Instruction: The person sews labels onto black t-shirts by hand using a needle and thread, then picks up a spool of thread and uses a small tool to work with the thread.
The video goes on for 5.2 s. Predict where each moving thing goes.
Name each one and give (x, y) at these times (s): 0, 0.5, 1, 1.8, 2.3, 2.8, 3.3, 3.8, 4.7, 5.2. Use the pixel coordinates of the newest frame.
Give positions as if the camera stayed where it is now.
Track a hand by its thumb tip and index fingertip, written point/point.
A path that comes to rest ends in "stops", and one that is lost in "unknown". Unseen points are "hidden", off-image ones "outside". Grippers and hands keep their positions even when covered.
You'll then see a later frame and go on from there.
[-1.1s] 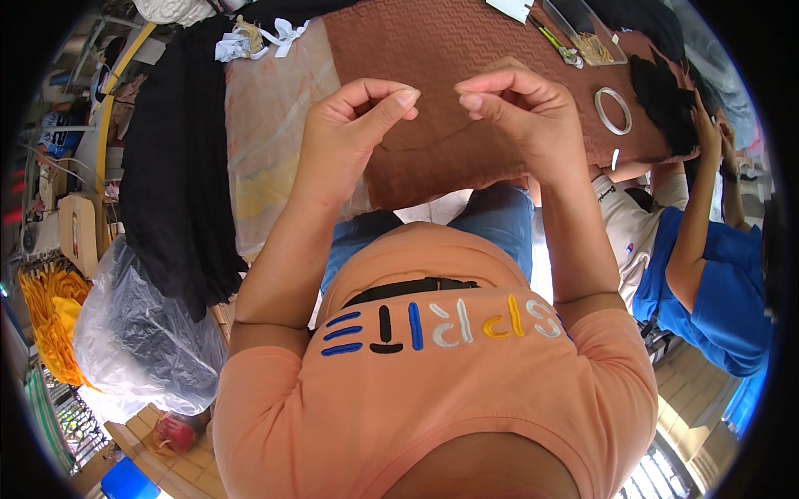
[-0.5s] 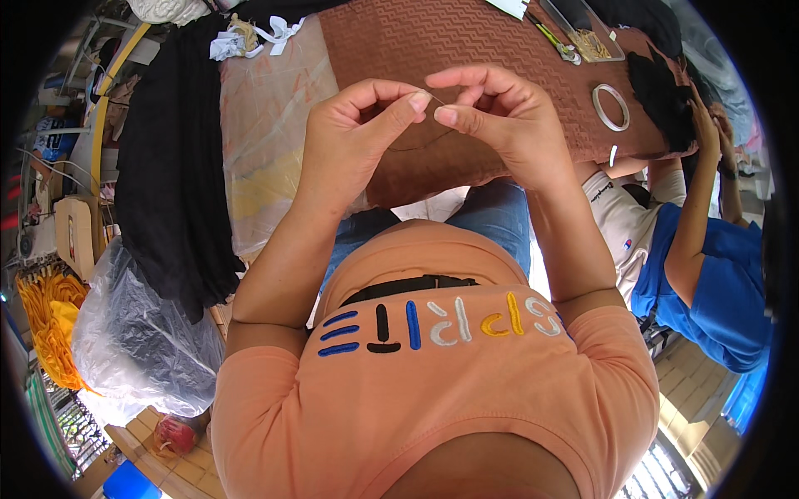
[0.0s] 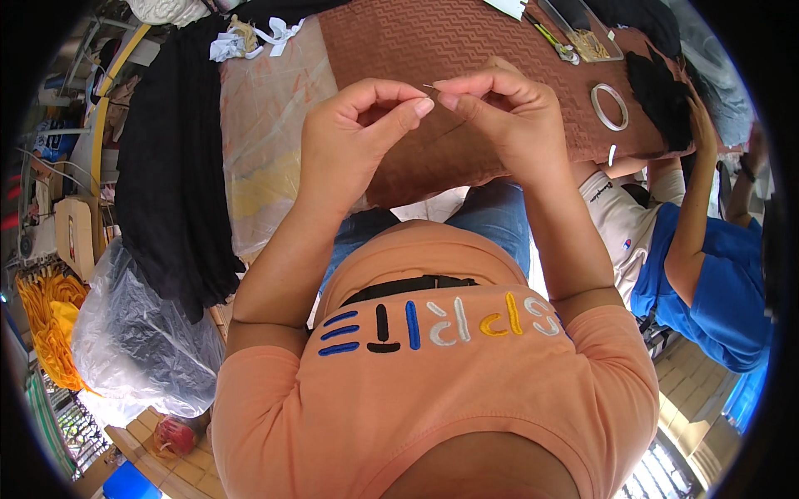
black sewing thread: (437, 136) (426, 136) (432, 139) (442, 128) (451, 131) (404, 109) (340, 84) (438, 98) (465, 108) (450, 48)
small sewing needle: (431, 86) (420, 107) (425, 87) (452, 63) (444, 51) hidden hidden hidden hidden hidden
left hand: (424, 108)/(419, 101) (409, 95)/(400, 85) (444, 114)/(431, 82) (398, 69)/(399, 55) (424, 89)/(427, 75) (361, 38)/(374, 30) (288, 24)/(310, 17) (426, 63)/(437, 61) (438, 91)/(458, 80) (150, 72)/(163, 57)
right hand: (448, 100)/(443, 91) (443, 115)/(435, 101) (440, 103)/(436, 86) (470, 64)/(458, 67) (461, 42)/(457, 34) (453, 70)/(454, 69) (520, 83)/(515, 52) (439, 85)/(445, 39) (519, 35)/(499, 48) (625, 58)/(623, 52)

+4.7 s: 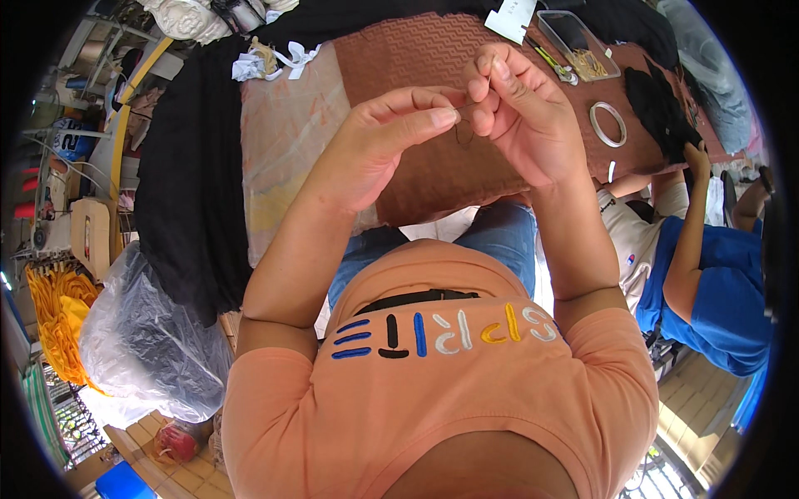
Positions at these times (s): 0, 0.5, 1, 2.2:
black sewing thread: (459, 132) (447, 78) (391, 51) hidden
left hand: (436, 118)/(453, 107) (190, 91)/(202, 80) (62, 221)/(72, 219) (333, 191)/(332, 177)
right hand: (505, 64)/(487, 77) (617, 75)/(615, 68) (643, 120)/(642, 114) (595, 38)/(593, 36)

